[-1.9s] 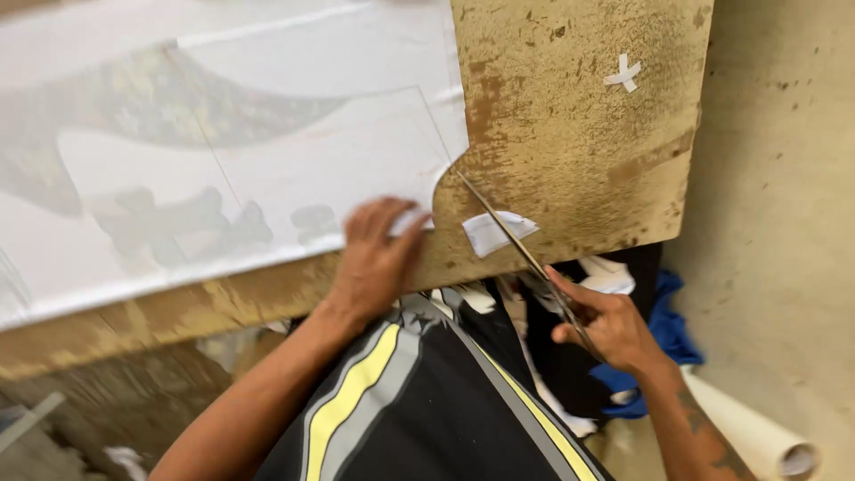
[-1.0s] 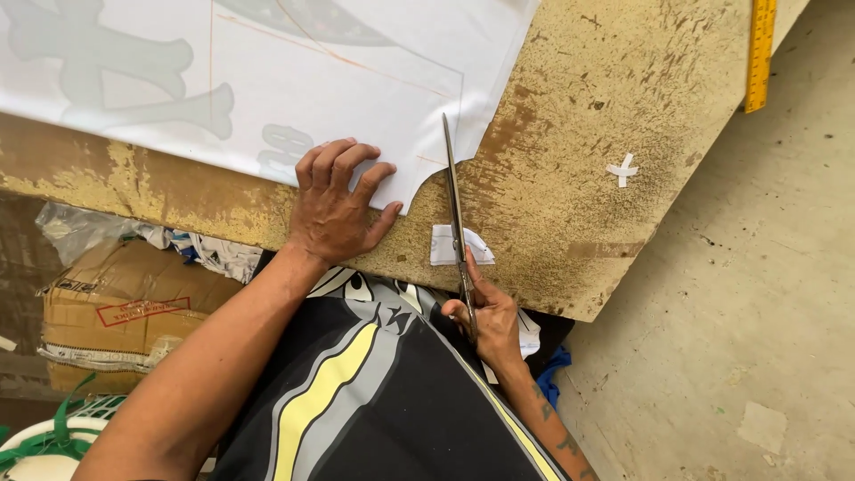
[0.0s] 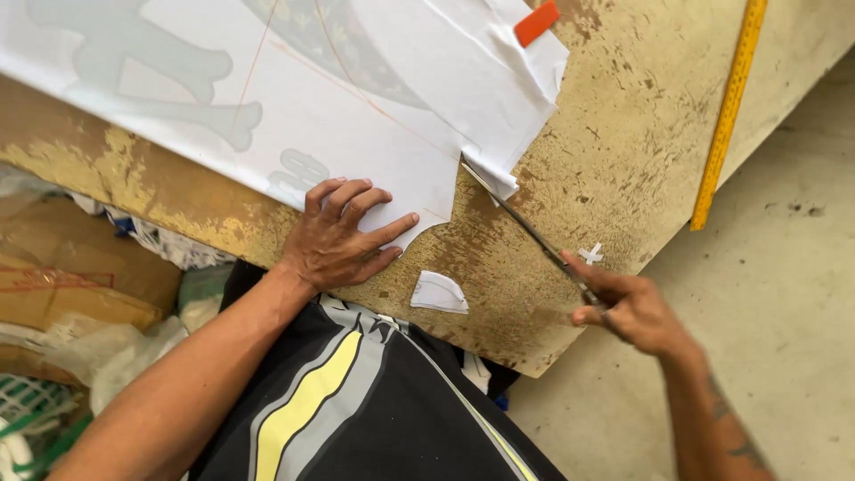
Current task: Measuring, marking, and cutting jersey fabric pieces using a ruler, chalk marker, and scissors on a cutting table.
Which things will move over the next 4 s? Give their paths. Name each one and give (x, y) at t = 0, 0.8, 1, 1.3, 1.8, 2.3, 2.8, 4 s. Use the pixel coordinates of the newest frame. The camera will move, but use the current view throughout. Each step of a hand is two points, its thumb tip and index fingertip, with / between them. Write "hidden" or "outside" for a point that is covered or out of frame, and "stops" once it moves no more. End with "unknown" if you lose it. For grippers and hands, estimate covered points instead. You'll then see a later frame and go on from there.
large metal tailor scissors: (558, 261) (525, 206) (528, 206) (527, 205) (494, 194) (453, 185) (422, 177) (327, 129)
left hand: (401, 245)/(415, 217) (400, 242)/(415, 214) (400, 241)/(415, 214) (399, 241)/(414, 214) (400, 241)/(415, 213) (397, 242)/(410, 212) (387, 255)/(403, 216) (250, 93)/(267, 60)
right hand: (560, 319)/(556, 270) (556, 272)/(539, 204) (561, 271)/(543, 204) (560, 271)/(542, 203) (518, 272)/(513, 202) (463, 272)/(473, 196) (419, 266)/(440, 189) (262, 214)/(337, 154)

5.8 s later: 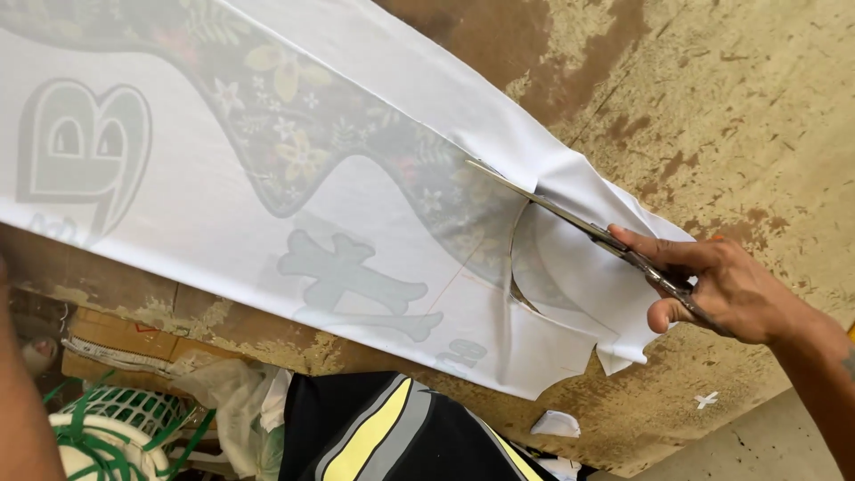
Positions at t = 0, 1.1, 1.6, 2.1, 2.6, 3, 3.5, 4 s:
large metal tailor scissors: (601, 238) (547, 184) (532, 173) (475, 124) (433, 96) (405, 86) (345, 47) (269, 1)
right hand: (647, 319)/(614, 234) (566, 279)/(554, 181) (538, 265)/(524, 162) (474, 237)/(463, 122) (425, 205)/(409, 80) (367, 172)/(352, 50) (300, 145)/(283, 1) (227, 109)/outside

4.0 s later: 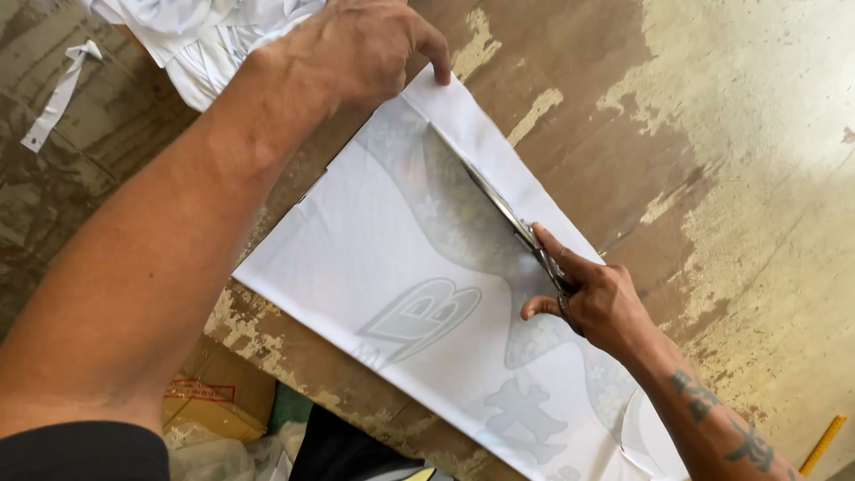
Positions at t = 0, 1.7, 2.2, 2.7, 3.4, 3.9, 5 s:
large metal tailor scissors: (521, 232) outside outside outside stops
white jersey back panel with number 24: (448, 307) (448, 307) (448, 307) (448, 307) (550, 214) (531, 197) (523, 298)
long white fabric offcut: (488, 147) (681, 372) outside (553, 369) hidden hidden hidden
left hand: (386, 63)/(442, 83) (703, 343)/(746, 335) outside/(828, 460) (552, 400)/(568, 374) (611, 163)/(620, 101) (664, 187)/(651, 184) outside
right hand: (524, 311)/(538, 230) outside outside outside (656, 404)/(706, 407) (605, 458)/(647, 475) (571, 472)/(612, 464)

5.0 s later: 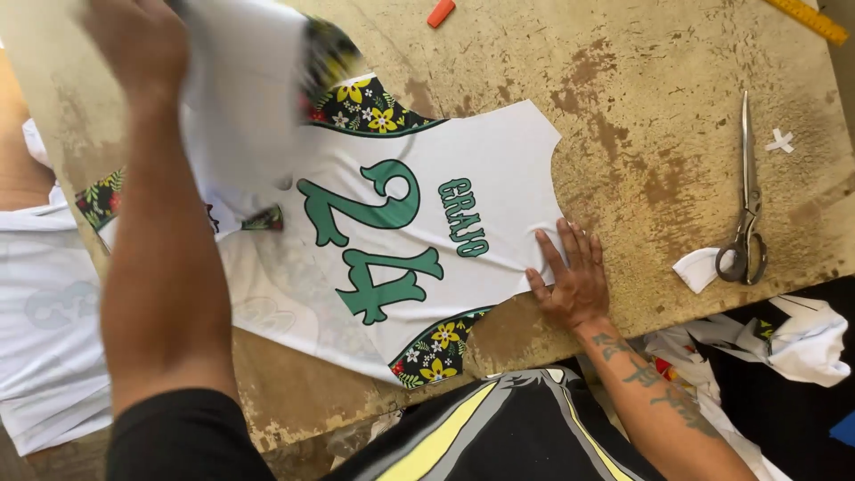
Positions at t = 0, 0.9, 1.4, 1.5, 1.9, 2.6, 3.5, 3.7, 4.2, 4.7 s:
white jersey back panel with number 24: (361, 240) (357, 258) (420, 316) (414, 306) (435, 274) (417, 222) (439, 234) (434, 235) (434, 236) (436, 225)
white jersey front panel with floral trim: (247, 87) (222, 23) stops
left hand: (184, 2)/(189, 14) (432, 405)/(430, 371) (428, 415)/(435, 390) (430, 411)/(425, 386) (426, 212)/(411, 219) (424, 153)/(424, 149) (430, 154)/(417, 153) (435, 153)/(416, 154) (435, 151)/(415, 156) (559, 231)/(563, 210)
right hand: (530, 271)/(539, 230) (569, 287)/(557, 261) (590, 292)/(586, 287) (613, 317)/(608, 316) (619, 221)/(619, 228) (607, 203)/(617, 192) (624, 217)/(642, 205) (628, 221)/(648, 201) (627, 220)/(643, 206) (653, 233)/(685, 204)

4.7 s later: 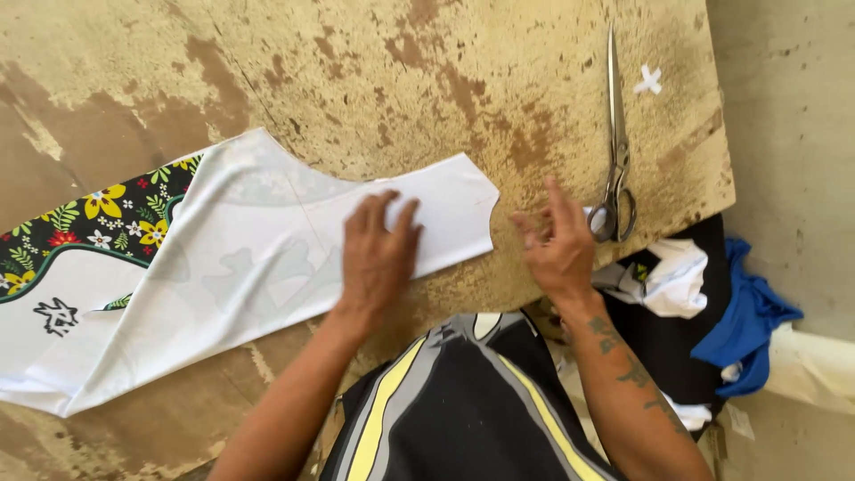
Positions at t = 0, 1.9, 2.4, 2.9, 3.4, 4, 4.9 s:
orange tailor's chalk: outside outside outside outside (376, 45) (543, 172) (556, 183)
white jersey back panel with number 24: (240, 261) (372, 281) stops
left hand: (417, 224)/(415, 202) (505, 263)/(502, 248) (481, 255)/(451, 241) (464, 243)/(404, 227) (478, 229)/(412, 210) (469, 228)/(400, 202) (473, 221)/(400, 201)

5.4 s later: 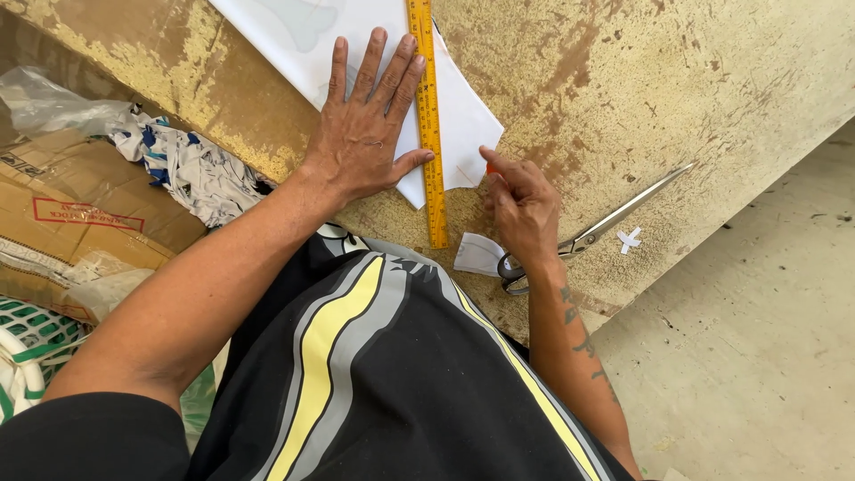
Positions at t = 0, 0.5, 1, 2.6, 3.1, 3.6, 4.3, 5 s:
large metal tailor scissors: (588, 237) (588, 237) (588, 237) hidden (465, 296) (449, 278) (447, 266) (446, 260)
orange tailor's chalk: (493, 170) (497, 159) (441, 41) (595, 129) stops
left hand: (436, 155)/(423, 55) (436, 156)/(423, 55) (436, 153)/(422, 57) (411, 185)/(371, 97) (414, 187)/(365, 102) stops
right hand: (494, 177)/(488, 150) (493, 164)/(506, 136) (449, 40)/(449, 43) unknown

